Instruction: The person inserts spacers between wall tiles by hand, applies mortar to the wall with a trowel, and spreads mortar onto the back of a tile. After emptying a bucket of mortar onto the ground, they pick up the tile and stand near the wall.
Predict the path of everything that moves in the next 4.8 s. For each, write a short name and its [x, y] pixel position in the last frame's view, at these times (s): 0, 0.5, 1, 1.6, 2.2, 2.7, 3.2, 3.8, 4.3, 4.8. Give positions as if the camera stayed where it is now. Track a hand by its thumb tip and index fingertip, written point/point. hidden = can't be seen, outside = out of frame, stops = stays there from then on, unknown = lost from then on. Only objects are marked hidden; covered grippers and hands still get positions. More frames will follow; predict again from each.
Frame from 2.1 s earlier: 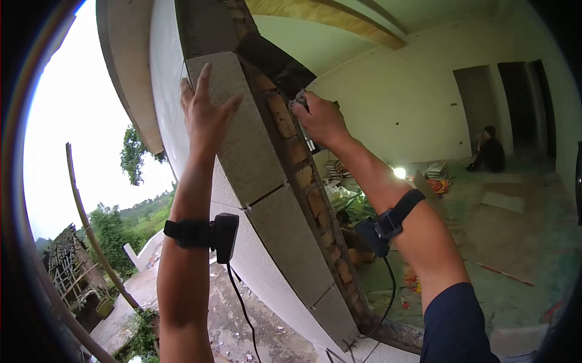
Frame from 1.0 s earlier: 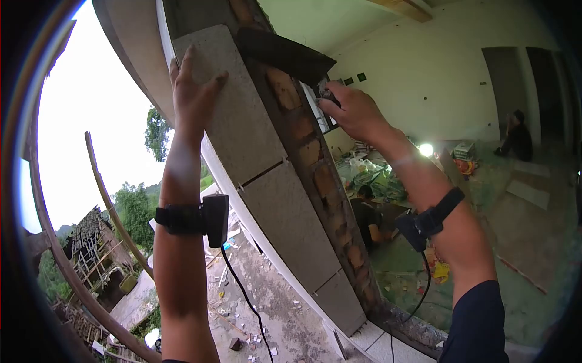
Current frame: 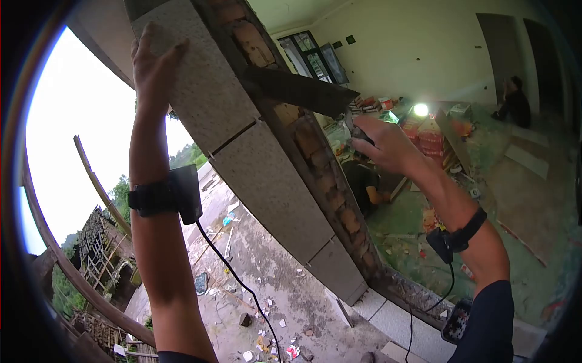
steel trowel with red-brown handle: [316, 98] [329, 123] [335, 140] [361, 177] [410, 175] outside outside outside outside [351, 233]
left hand: [187, 41]/[156, 26] [187, 40]/[155, 27] [186, 42]/[155, 28] [186, 40]/[157, 26] [150, 96]/[132, 78] [248, 194]/[228, 175] [315, 221]/[274, 193] [333, 228]/[317, 202] unknown
right hand: [354, 143]/[355, 127] [364, 165]/[369, 151] [368, 182]/[369, 167] [381, 209]/[386, 196] [430, 241]/[432, 235] outside outside outside unknown

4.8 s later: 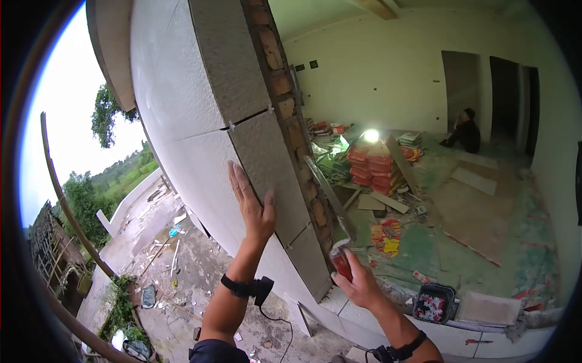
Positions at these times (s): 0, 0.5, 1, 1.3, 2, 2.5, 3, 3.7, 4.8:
steel trowel with red-brown handle: [333, 211] [310, 178] [306, 161] [305, 157] [291, 93] [279, 15] [328, 32] [411, 186] [421, 206]
left hand: [270, 192]/[236, 165] [268, 192]/[235, 165] [268, 193]/[236, 165] [268, 193]/[236, 166] [268, 193]/[236, 167] [269, 196]/[238, 169] [248, 189]/[219, 159] outside outside
right hand: [336, 277]/[345, 249] [312, 237]/[321, 210] [309, 220]/[316, 194] [307, 219]/[314, 194] [301, 159]/[305, 128] [287, 73]/[292, 49] [335, 109]/[337, 87] [397, 278]/[402, 243] [404, 287]/[417, 251]

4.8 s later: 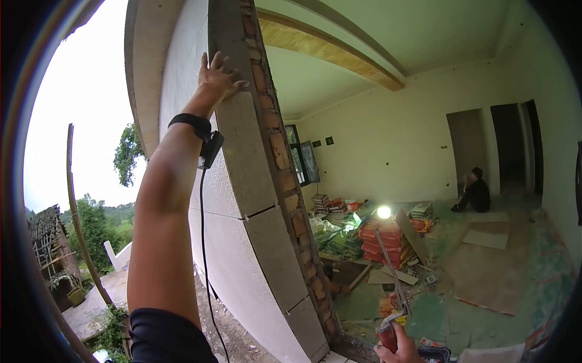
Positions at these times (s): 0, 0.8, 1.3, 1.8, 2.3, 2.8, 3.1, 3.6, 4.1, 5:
steel trowel with red-brown handle: [395, 281] [400, 311] [388, 338] outside hidden hidden hidden hidden hidden hidden
rectangular tile with ribbed back: [493, 355] [493, 355] [493, 355] [493, 355] [493, 355] [493, 355] [493, 355] [494, 357] outside hidden
left hand: [245, 83]/[236, 70] [187, 156]/[188, 156] [227, 293]/[226, 294] outside outside outside outside/[483, 359] outside/[501, 347] outside unknown
right hand: [378, 346]/[391, 317] outside/[397, 352] outside outside unknown

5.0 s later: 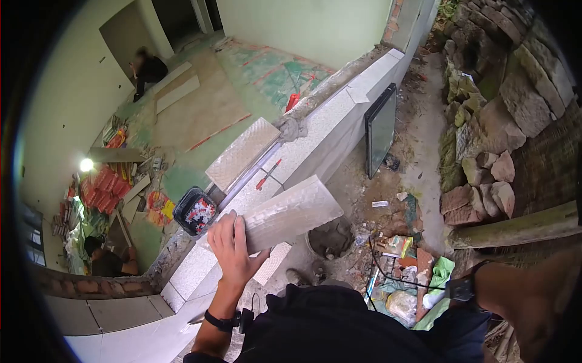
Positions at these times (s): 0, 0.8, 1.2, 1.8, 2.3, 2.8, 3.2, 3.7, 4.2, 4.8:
steel trowel with red-brown handle: hidden hidden hidden hidden [327, 248] [340, 240] [340, 227] [333, 237] [329, 244] [340, 238]
rectangular tile with ribbed back: [282, 216] [289, 226] [286, 223] [300, 254] [305, 266] [302, 258] [301, 267] [302, 271] [300, 269] [323, 243]
left hand: [264, 248]/[240, 218] [276, 258]/[250, 224] [280, 260]/[250, 222] [294, 259]/[292, 245] [304, 269]/[302, 263] [301, 262]/[300, 254] [299, 270]/[298, 265] [299, 274]/[299, 269] [296, 268]/[296, 265] [310, 235]/[318, 237]

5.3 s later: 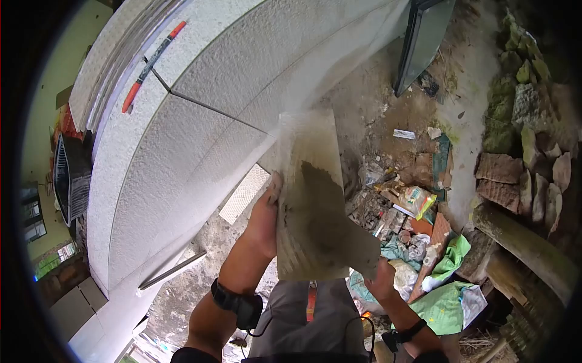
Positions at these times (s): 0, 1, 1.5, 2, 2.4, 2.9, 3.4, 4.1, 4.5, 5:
steel trowel with red-brown handle: [355, 247] [355, 228] [343, 221] [338, 179] [315, 176] [325, 206] [366, 241] [383, 232] [354, 258] [337, 285]
rectangular tile with ribbed back: [310, 196] [303, 216] [301, 226] [267, 236] [259, 230] [289, 214] [295, 217] [300, 255] [302, 229] [313, 205]
left hand: [277, 174]/[312, 177] [276, 213]/[296, 208] [273, 220]/[295, 221] [243, 233]/[265, 232] [237, 228]/[257, 226] [260, 205]/[286, 209] [262, 208]/[288, 208] [282, 255]/[297, 248] [289, 227]/[299, 223] [298, 200]/[305, 193]
right hand: [362, 272]/[368, 261] [376, 273]/[383, 263] [369, 254]/[366, 254] [341, 201]/[350, 200] [321, 197]/[330, 194] [338, 249]/[344, 232] [381, 274]/[383, 268] [421, 263]/[428, 248] [397, 274]/[396, 285] [374, 297]/[375, 309]

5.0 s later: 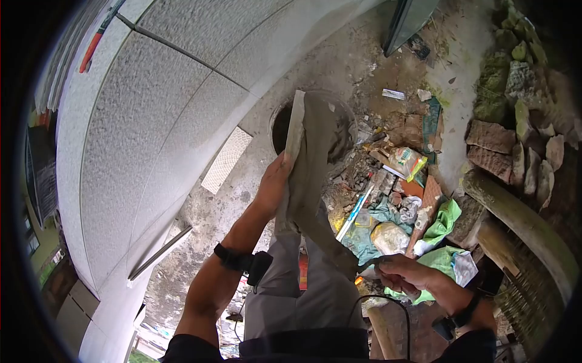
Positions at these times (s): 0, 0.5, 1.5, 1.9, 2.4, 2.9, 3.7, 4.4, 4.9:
steel trowel with red-brown handle: [338, 254] [348, 258] [386, 201] [390, 193] [386, 190] [343, 220] [357, 171] hidden hidden
rectangular tile with ribbed back: [306, 163] [302, 154] [295, 218] [291, 225] [287, 210] [291, 188] [255, 193] [240, 297] [261, 319]
left hand: [289, 159]/[296, 151] [278, 143]/[299, 140] [279, 215]/[286, 206] [272, 227]/[282, 220] [265, 205]/[277, 202] [262, 177]/[281, 182] [227, 195]/[249, 189] [242, 309]/[241, 288] [266, 328]/[262, 314]
right hand: [380, 265]/[381, 278] [379, 290]/[384, 276] [435, 238]/[432, 219] [428, 223]/[429, 213] [416, 219]/[417, 221] [382, 238]/[384, 245] [382, 213]/[385, 188] [250, 307]/[253, 291] [242, 295]/[254, 285]

